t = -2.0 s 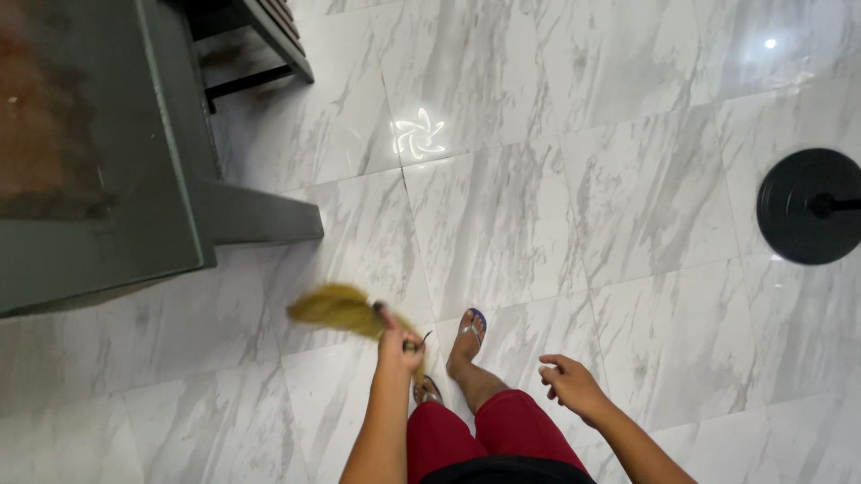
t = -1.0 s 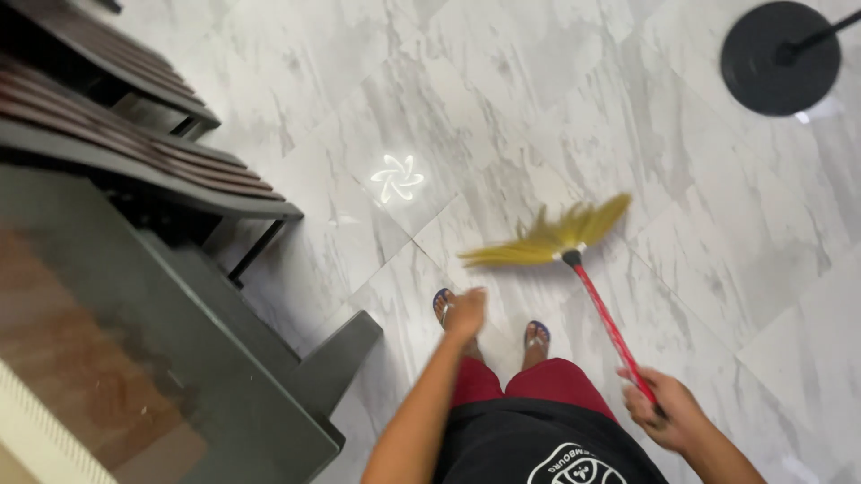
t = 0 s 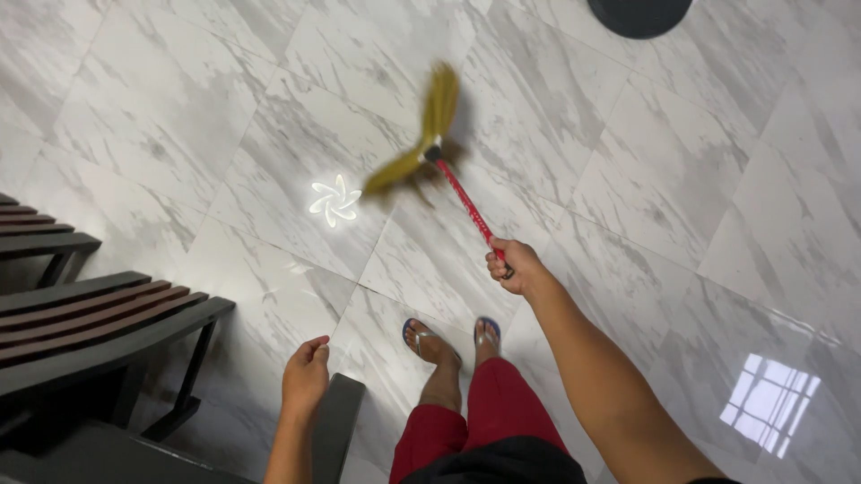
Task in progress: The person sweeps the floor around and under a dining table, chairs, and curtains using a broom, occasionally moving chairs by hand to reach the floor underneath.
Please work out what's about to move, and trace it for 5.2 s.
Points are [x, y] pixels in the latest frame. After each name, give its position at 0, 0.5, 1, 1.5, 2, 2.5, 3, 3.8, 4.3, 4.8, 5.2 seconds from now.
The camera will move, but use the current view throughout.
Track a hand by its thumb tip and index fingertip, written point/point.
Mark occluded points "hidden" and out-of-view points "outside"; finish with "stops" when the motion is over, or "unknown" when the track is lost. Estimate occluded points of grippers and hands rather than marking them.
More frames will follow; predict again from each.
yellow grass broom with red handle: [433, 155] [668, 225] [611, 188] [404, 20] [340, 321] [289, 116] [229, 226] outside [431, 8] [409, 59] outside
left hand: [323, 349]/[328, 341] [417, 248]/[418, 246] [428, 202]/[428, 202] [378, 251]/[378, 250] [369, 335]/[369, 328] [319, 375]/[322, 367] [257, 280]/[263, 275] [200, 201]/[209, 202] [188, 31]/[203, 39] outside outside
right hand: [492, 239]/[493, 247] [734, 374]/[720, 371] [613, 195]/[613, 205] [525, 129]/[513, 129] [436, 283]/[431, 284] [361, 142]/[366, 139] [382, 197]/[375, 199] [311, 10]/[313, 11] [554, 60]/[548, 77] [409, 58]/[408, 60] outside

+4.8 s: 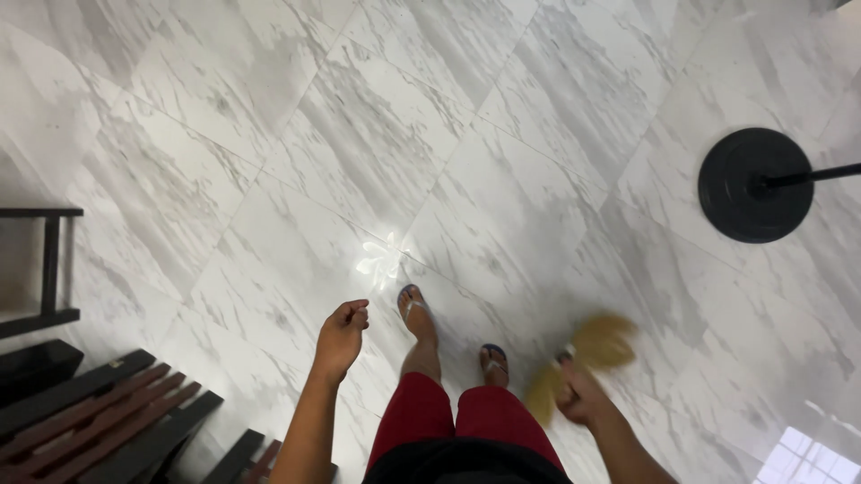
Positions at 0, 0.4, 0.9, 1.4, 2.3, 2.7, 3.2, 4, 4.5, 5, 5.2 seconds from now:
yellow grass broom with red handle: [565, 359] [424, 145] [568, 186] [604, 221] [710, 224] [622, 85] outside outside outside outside outside
left hand: [362, 311]/[368, 304] [288, 299]/[295, 293] [304, 222]/[316, 216] [366, 171]/[372, 173] [457, 64]/[459, 71] [424, 16]/[424, 27] outside outside outside outside outside
right hand: [562, 353]/[566, 365] [452, 223]/[452, 223] [655, 341]/[627, 334] [610, 216]/[591, 239] [701, 293]/[693, 301] [610, 128]/[613, 132] [659, 50]/[640, 63] [695, 5]/[701, 4] outside outside outside

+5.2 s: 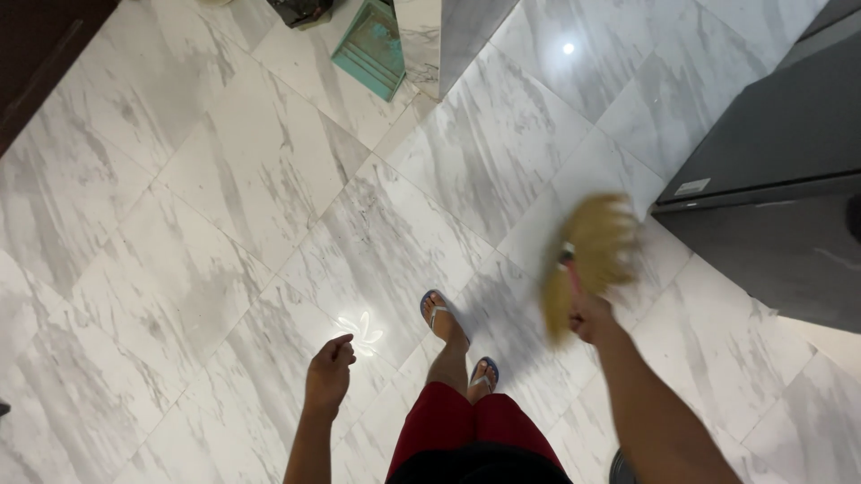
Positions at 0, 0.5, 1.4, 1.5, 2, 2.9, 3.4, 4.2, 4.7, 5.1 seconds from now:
yellow grass broom with red handle: [566, 258] [446, 177] [448, 201] [398, 194] [316, 325] outside outside outside outside outside
left hand: [348, 345]/[352, 337] [333, 307]/[337, 299] [397, 357]/[397, 350] [394, 374]/[393, 366] [419, 421]/[420, 402] outside [349, 467]/[353, 463] outside outside outside
right hand: [566, 294]/[575, 295] [553, 253]/[546, 248] [493, 222]/[499, 223] [466, 219]/[465, 218] [508, 311]/[488, 291] [454, 334]/[462, 327] [422, 323]/[430, 313] [281, 435]/[293, 415] [244, 478]/[260, 453] [251, 449]/[266, 427]

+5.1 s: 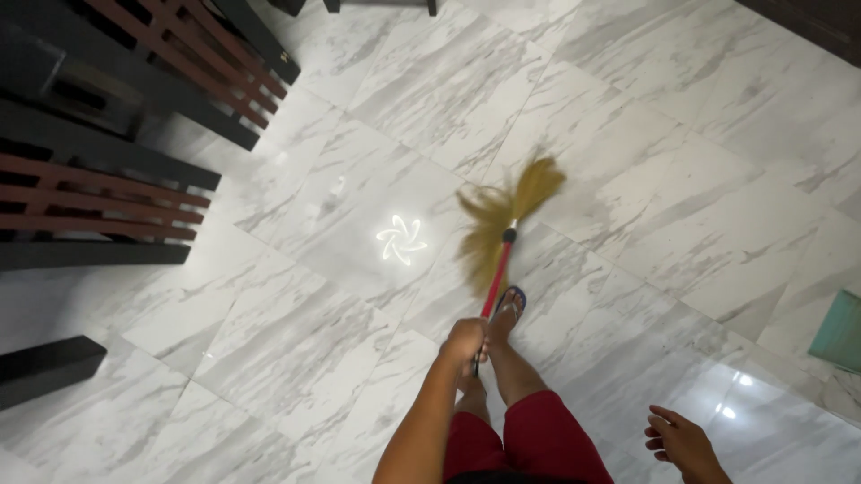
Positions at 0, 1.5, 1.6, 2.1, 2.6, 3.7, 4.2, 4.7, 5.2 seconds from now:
yellow grass broom with red handle: [510, 235] [451, 65] [485, 80] [509, 3] outside outside outside outside outside
left hand: [487, 322]/[490, 330] [441, 120]/[440, 129] [470, 136]/[467, 147] [418, 108]/[422, 128] [478, 25]/[479, 29] outside outside outside outside
right hand: [646, 410]/[641, 402] [581, 292]/[579, 300] [581, 273]/[580, 280] [572, 253]/[569, 261] [596, 227]/[590, 234] [600, 78]/[595, 98] [570, 41]/[563, 70] [569, 42]/[560, 66] [588, 52]/[574, 76]

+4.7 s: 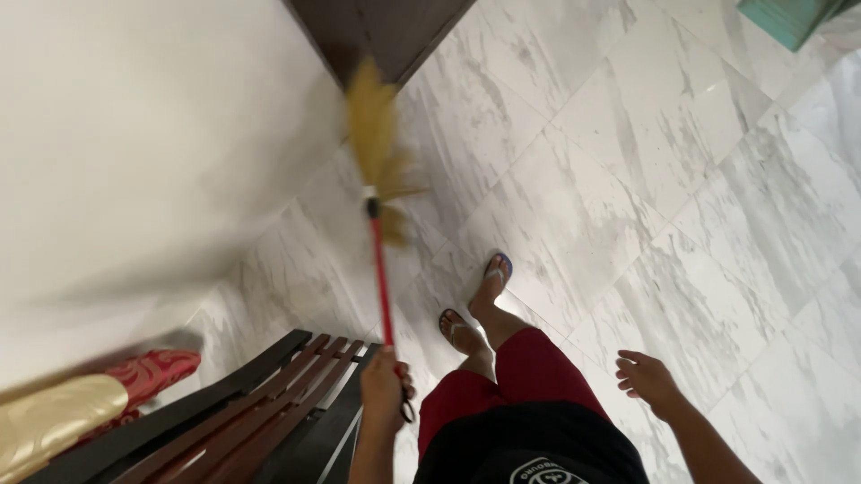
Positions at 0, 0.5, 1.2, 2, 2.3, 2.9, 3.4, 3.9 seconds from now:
yellow grass broom with red handle: [373, 207] [424, 206] [509, 47] [548, 7] outside [577, 32] outside outside
left hand: [388, 347]/[399, 359] [443, 239]/[454, 248] [451, 166]/[454, 182] [457, 76]/[455, 90] [436, 42]/[436, 61] [548, 83]/[549, 89] outside/[555, 4] outside
right hand: [612, 355]/[610, 348] [623, 336]/[620, 335] [653, 284]/[649, 285] [555, 247]/[559, 258] [551, 237]/[553, 248] [572, 229]/[567, 240] [629, 193]/[620, 207] [608, 169]/[600, 185]

